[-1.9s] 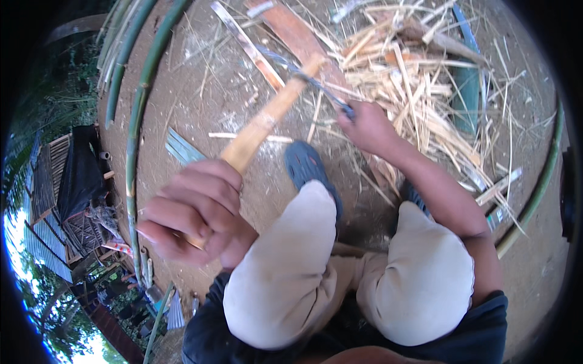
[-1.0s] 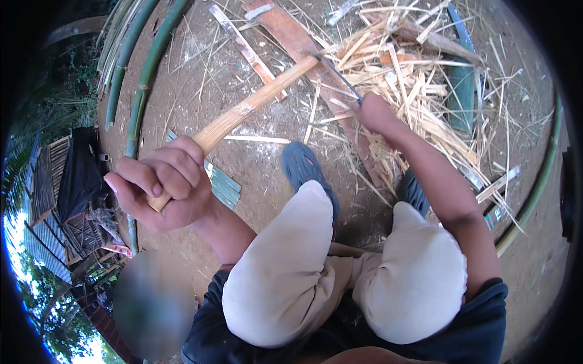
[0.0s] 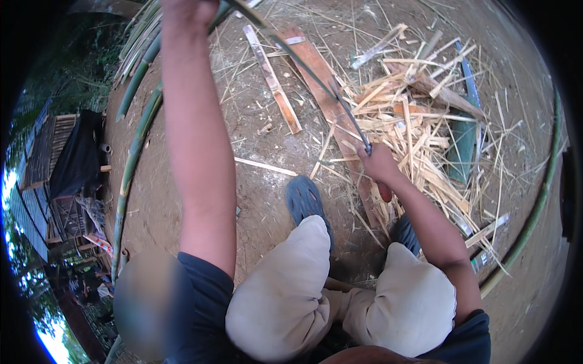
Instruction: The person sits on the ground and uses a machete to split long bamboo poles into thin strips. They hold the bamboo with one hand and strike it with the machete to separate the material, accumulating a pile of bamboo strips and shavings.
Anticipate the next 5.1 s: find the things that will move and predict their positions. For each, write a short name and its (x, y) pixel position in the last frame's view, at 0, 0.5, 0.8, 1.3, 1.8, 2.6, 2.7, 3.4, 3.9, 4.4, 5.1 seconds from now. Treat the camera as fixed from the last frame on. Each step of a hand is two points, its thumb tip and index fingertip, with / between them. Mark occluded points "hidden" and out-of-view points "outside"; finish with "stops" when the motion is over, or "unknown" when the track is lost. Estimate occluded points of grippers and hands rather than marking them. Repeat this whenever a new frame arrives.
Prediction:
machete with wooden handle: (357, 127) (344, 134) (335, 137) (348, 127) (353, 123) (357, 120) (365, 120) (354, 128) (351, 132) (331, 134) (321, 140)
bamboo strip, green outside and pale inside: (273, 35) (265, 106) (260, 131) (265, 126) (198, 166) (207, 171) (199, 179) (252, 138) (270, 141) (273, 147) (264, 148)
left hand: outside (114, 83)/(137, 115) (113, 141)/(147, 173) (121, 142)/(153, 173) (150, 130)/(193, 152) (177, 141)/(213, 146) (172, 156)/(209, 156) (126, 172)/(162, 200) (141, 196)/(181, 220) (145, 197)/(187, 223) (138, 180)/(180, 211)
right hand: (359, 148)/(368, 159) (354, 158)/(359, 163) (340, 159)/(348, 163) (355, 149)/(361, 156) (366, 149)/(372, 138) (362, 139)/(374, 141) (369, 141)/(381, 143) (360, 155)/(369, 160) (356, 156)/(366, 159) (349, 155)/(360, 155) (348, 162)/(360, 162)

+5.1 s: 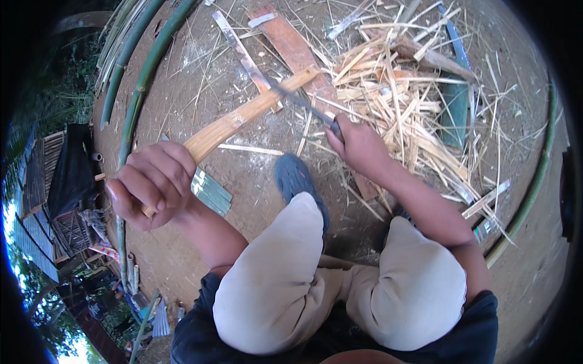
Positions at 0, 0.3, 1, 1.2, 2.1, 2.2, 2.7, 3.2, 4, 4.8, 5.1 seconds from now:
machete with wooden handle: (311, 108) (323, 95) (341, 98) (356, 96) (294, 112) (275, 134) (305, 106) (354, 85) stops
bamboo strip, green outside and pale inside: (237, 119) (235, 113) (233, 109) (233, 109) (252, 122) (258, 118) (259, 123) (262, 116) (248, 111) (222, 98) (226, 99)
left hand: (111, 171)/(156, 196) (107, 169)/(151, 196) (105, 167)/(142, 190) (102, 168)/(140, 187) (172, 254)/(204, 238) (185, 251)/(212, 235) (197, 261)/(221, 238) (178, 234)/(206, 224) (114, 183)/(162, 200) (100, 159)/(119, 139) (107, 157)/(123, 136)
right hand: (341, 129)/(354, 129) (345, 117)/(356, 119) (355, 124)/(365, 125) (364, 120)/(374, 123) (326, 141)/(338, 132) (322, 152)/(331, 139) (343, 116)/(350, 116) (367, 103)/(376, 107) (364, 112)/(373, 118) (363, 112)/(374, 120) (366, 112)/(377, 121)

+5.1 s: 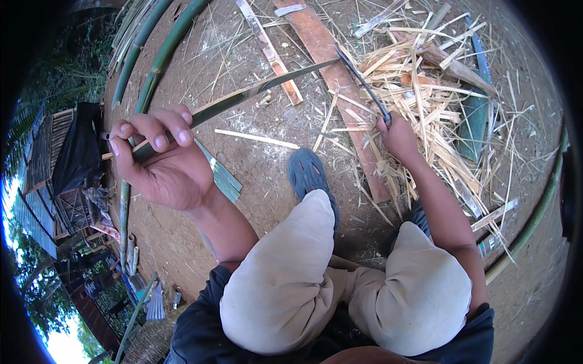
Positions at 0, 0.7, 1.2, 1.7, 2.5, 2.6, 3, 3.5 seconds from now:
machete with wooden handle: (370, 92) (367, 91) (354, 90) (248, 143) (269, 131) (314, 99) (317, 103) (296, 125)
bamboo strip, green outside and pale inside: (242, 95) (248, 111) (253, 112) (269, 118) (297, 131) (298, 137) (278, 133) (275, 130)
left hand: (110, 150)/(128, 129) (136, 173)/(146, 160) (143, 182)/(153, 170) (167, 203)/(175, 190) (203, 224)/(207, 211) (198, 234)/(200, 221) (193, 235)/(198, 221) (173, 219)/(183, 208)
right hand: (379, 117)/(389, 127) (378, 116)/(387, 126) (365, 117)/(375, 127) (305, 174)/(320, 158) (329, 150)/(340, 144) (336, 138)/(349, 135) (348, 124)/(355, 122) (344, 139)/(354, 131)

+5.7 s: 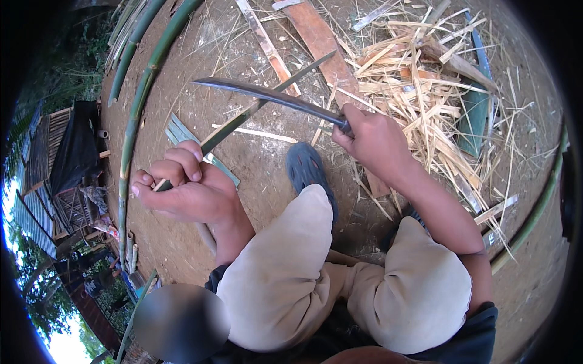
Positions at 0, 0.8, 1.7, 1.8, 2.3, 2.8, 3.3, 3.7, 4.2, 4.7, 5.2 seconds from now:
machete with wooden handle: (296, 104) (368, 82) (382, 90) (382, 90) (382, 90) (385, 92) (357, 92) (292, 179) (305, 121) (301, 130) (346, 74)
bamboo strip, green outside and pale inside: (248, 113) (226, 101) (314, 100) (334, 105) (344, 114) (335, 105) (326, 106) (322, 106) (321, 112) (313, 116) (315, 116)
left hand: (131, 186)/(151, 174) (123, 155)/(132, 154) (192, 44)/(211, 48) (273, 86)/(293, 96) (336, 150)/(341, 161) (326, 141)/(333, 148) (314, 132)/(326, 144) (307, 127)/(321, 143) (306, 134)/(318, 152) (298, 144)/(308, 162) (296, 147)/(306, 165)
right hand: (345, 123)/(356, 117) (377, 106)/(388, 111) (346, 137)/(341, 146) (342, 136)/(341, 144) (356, 129)/(360, 131) (397, 116)/(405, 104) (376, 138)/(385, 120) (342, 188)/(315, 177) (355, 151)/(328, 131) (361, 131)/(332, 114) (372, 95)/(351, 73)

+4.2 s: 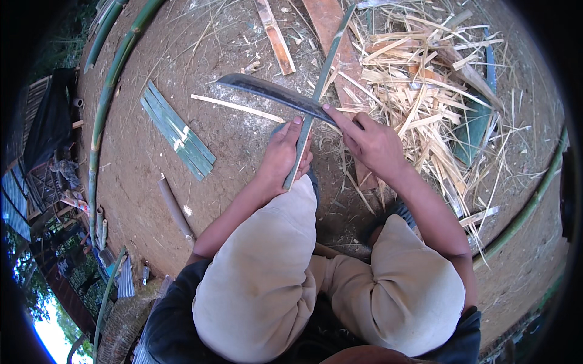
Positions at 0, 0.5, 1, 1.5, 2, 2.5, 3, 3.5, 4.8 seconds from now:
machete with wooden handle: (301, 103) (292, 112) (350, 57) (311, 85) (302, 107) (328, 85) (330, 93) (346, 83) (365, 70)
bamboo strip, green outside and pale inside: (317, 94) (308, 97) (310, 98) (299, 97) (304, 97) (312, 99) stops
left hand: (297, 116)/(308, 137) (287, 126)/(296, 147) (284, 130)/(293, 150) (277, 136)/(289, 153) (290, 158)/(295, 166) (295, 159)/(296, 167) (290, 162)/(293, 170) stops
right hand: (348, 141)/(323, 116) (356, 119)/(328, 97) (373, 83)/(355, 57) (364, 116)/(337, 87) (353, 128)/(327, 100) (370, 107)/(343, 84) (372, 109)/(356, 84) (371, 112)/(358, 89) (389, 83)/(384, 70)

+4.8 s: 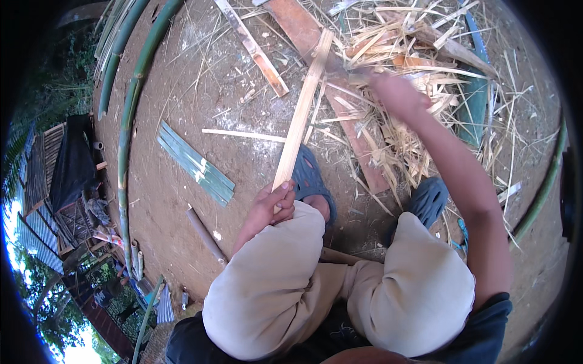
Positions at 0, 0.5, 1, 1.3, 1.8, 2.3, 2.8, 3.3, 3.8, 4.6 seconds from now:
machete with wooden handle: (351, 75) (314, 51) (391, 42) (314, 161) (347, 62) (331, 65) (377, 46) (307, 130) (349, 71) (319, 125)
bamboo strip, green outside and pale inside: (301, 115) (280, 95) (306, 87) (295, 104) (296, 109) (296, 111) (294, 99) (298, 110) (305, 112) (299, 113)
left hand: (290, 180)/(297, 185) (281, 182)/(289, 187) (280, 172)/(290, 183) (275, 173)/(287, 183) (274, 169)/(289, 180) (275, 169)/(290, 181) (275, 171)/(291, 179) (283, 172)/(296, 183) (287, 170)/(298, 183) (283, 173)/(292, 185)
right hand: (378, 82)/(370, 69) (356, 61)/(347, 48) (387, 58)/(382, 42) (356, 165)/(338, 144) (368, 82)/(361, 69) (372, 74)/(363, 65) (388, 79)/(386, 64) (345, 144)/(330, 124) (370, 101)/(366, 89) (359, 120)/(353, 109)

